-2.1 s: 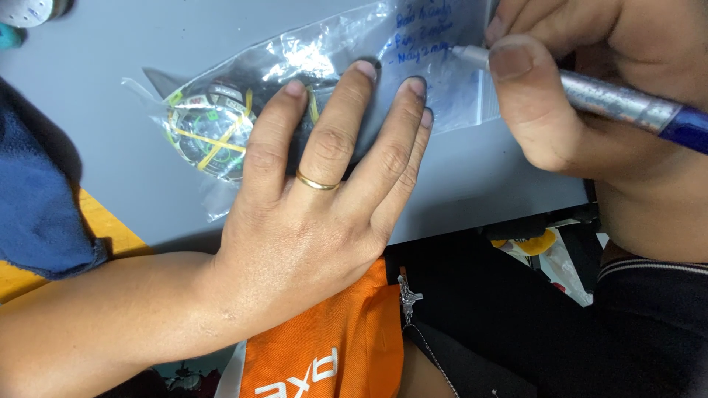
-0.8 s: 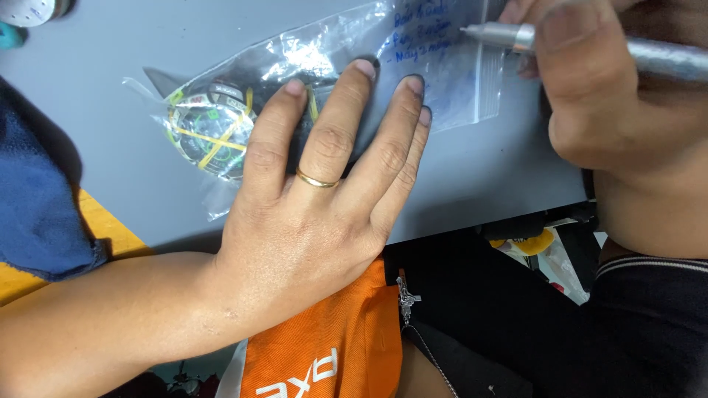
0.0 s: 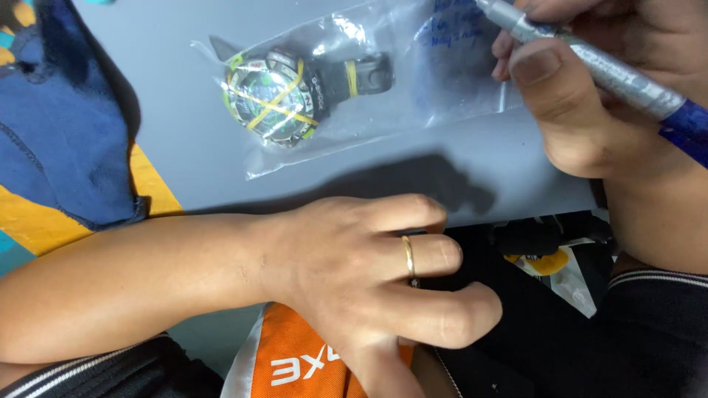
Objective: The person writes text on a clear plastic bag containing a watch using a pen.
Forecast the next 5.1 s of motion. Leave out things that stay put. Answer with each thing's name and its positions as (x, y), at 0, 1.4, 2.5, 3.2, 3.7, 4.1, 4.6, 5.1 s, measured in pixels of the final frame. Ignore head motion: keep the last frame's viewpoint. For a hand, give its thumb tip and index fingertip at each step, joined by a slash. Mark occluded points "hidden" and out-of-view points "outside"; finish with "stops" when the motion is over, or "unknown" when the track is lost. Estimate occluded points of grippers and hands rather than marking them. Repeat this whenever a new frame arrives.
silver and blue pen: (608, 75) (570, 117) (593, 109) (587, 105) (600, 102) (603, 109) (573, 111) (572, 117)
left hand: outside/(478, 306) (454, 174)/(468, 155) (441, 353)/(499, 322) (372, 346)/(428, 347) (405, 325)/(451, 357) (448, 268)/(456, 272) (453, 174)/(448, 165) (451, 170)/(456, 156)
right hand: (519, 52)/(539, 23) (438, 73)/(478, 70) (485, 86)/(512, 69) (485, 86)/(514, 61) (499, 84)/(528, 57) (506, 82)/(504, 54) (455, 74)/(493, 115) (461, 77)/(488, 104)

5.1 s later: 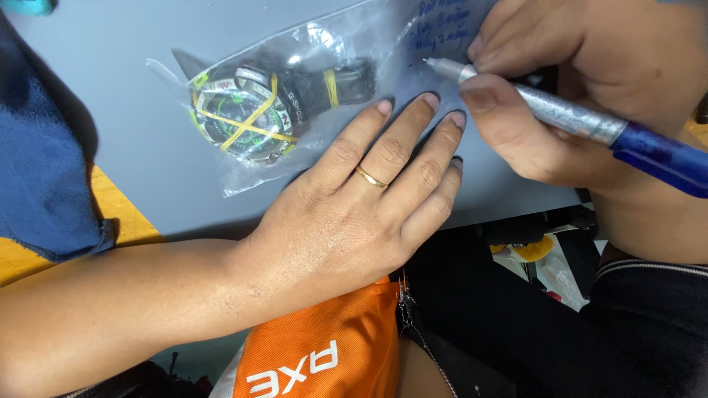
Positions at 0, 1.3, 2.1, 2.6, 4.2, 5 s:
silver and blue pen: (575, 119) (585, 110) (590, 110) (580, 113) (590, 106) (591, 109)
right hand: (452, 74)/(482, 104) (463, 64)/(476, 82) (475, 70)/(494, 70) (454, 70)/(473, 86) (479, 58)/(493, 65) (479, 64)/(491, 77)

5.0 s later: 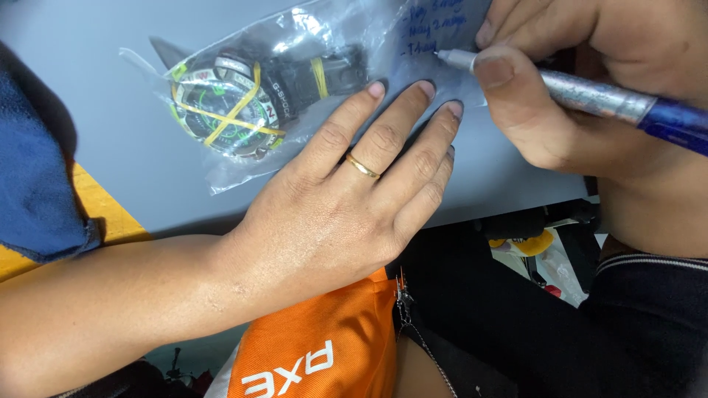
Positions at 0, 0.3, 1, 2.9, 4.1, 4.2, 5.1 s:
silver and blue pen: (597, 98) (613, 85) (611, 89) (622, 74) (643, 95) (640, 92) (653, 71)
left hand: (437, 167)/(442, 147) (437, 168)/(446, 143) (437, 168)/(446, 142) (437, 166)/(447, 141) (440, 171)/(478, 133) (443, 170)/(475, 135) (437, 167)/(472, 136)
right hand: (478, 51)/(491, 66) (509, 29)/(522, 51) (498, 37)/(513, 55) (527, 15)/(536, 48) (517, 49)/(539, 96) (517, 48)/(533, 87) (532, 17)/(538, 39)

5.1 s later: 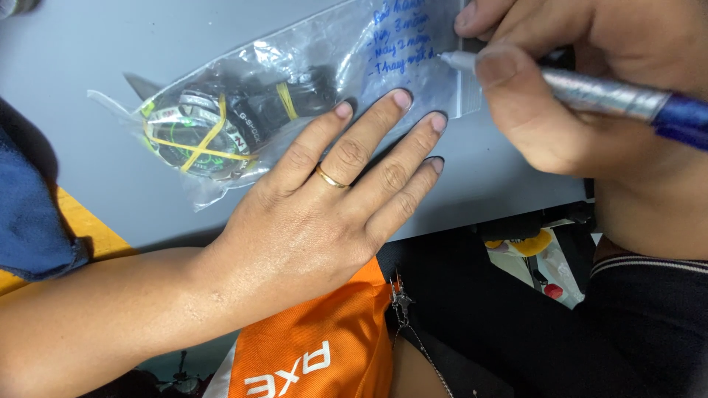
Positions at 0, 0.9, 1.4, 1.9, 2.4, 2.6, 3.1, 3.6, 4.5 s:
silver and blue pen: (597, 95) (602, 95) (608, 93) (609, 86) (603, 81) (606, 88) (530, 140) (523, 134) (538, 131)
left hand: (403, 187)/(435, 156) (401, 187)/(438, 155) (403, 188)/(440, 154) (400, 187)/(438, 154) (404, 192)/(443, 150) (406, 199)/(439, 165) (401, 203)/(423, 169) stops
right hand: (483, 43)/(491, 63) (484, 42)/(492, 62) (499, 38)/(502, 59) (503, 34)/(502, 51) (506, 20)/(507, 34) (506, 61)/(513, 82) (405, 116)/(411, 121) (402, 106)/(420, 113) (424, 90)/(450, 121)

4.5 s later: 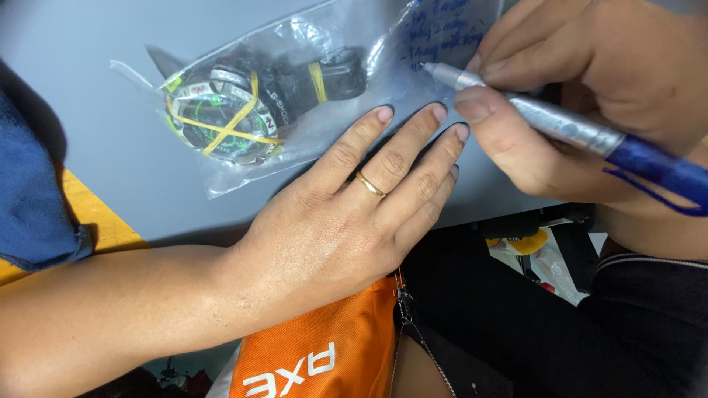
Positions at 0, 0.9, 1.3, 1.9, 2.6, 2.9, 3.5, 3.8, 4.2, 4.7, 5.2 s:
silver and blue pen: (575, 129) (595, 123) (592, 119) (607, 108) (600, 119) (604, 122) (610, 109) (613, 111) (605, 105) (597, 129) (586, 129)
right hand: (459, 84)/(481, 116) (478, 86)/(495, 92) (470, 79)/(492, 86) (478, 70)/(504, 88) (472, 74)/(500, 109) (476, 74)/(498, 106) (495, 66)/(517, 79) (501, 62)/(519, 78) (490, 63)/(510, 72) (492, 94)/(517, 83) (472, 95)/(484, 113)

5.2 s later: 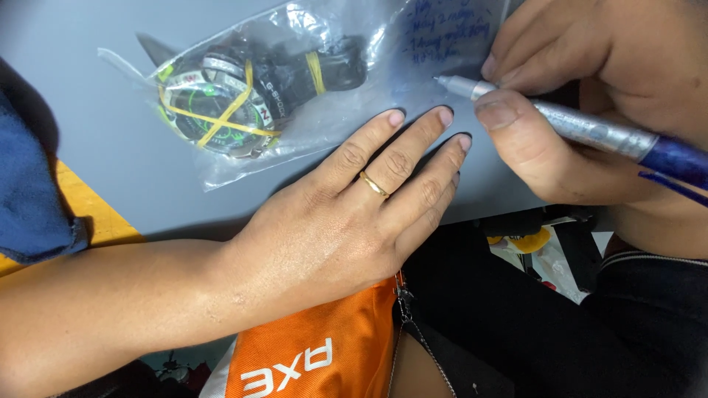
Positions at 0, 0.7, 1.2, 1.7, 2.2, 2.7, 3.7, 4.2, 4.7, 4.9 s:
silver and blue pen: (592, 130) (579, 138) (573, 137) (561, 138) (580, 126) (571, 130) (559, 133) (556, 136) (555, 139) (581, 122)
left hand: (428, 197)/(454, 165) (429, 195)/(453, 164) (433, 191)/(453, 161) (435, 199)/(446, 178) (435, 199)/(448, 169) (430, 202)/(444, 167) (431, 205)/(439, 173) (438, 208)/(443, 170) stops
right hand: (477, 96)/(489, 114) (459, 119)/(484, 146) (445, 109)/(486, 147) (431, 111)/(475, 150) (453, 95)/(482, 119) (435, 102)/(467, 132) (425, 111)/(450, 136) (426, 105)/(459, 140) (427, 113)/(459, 151) (454, 90)/(471, 107)

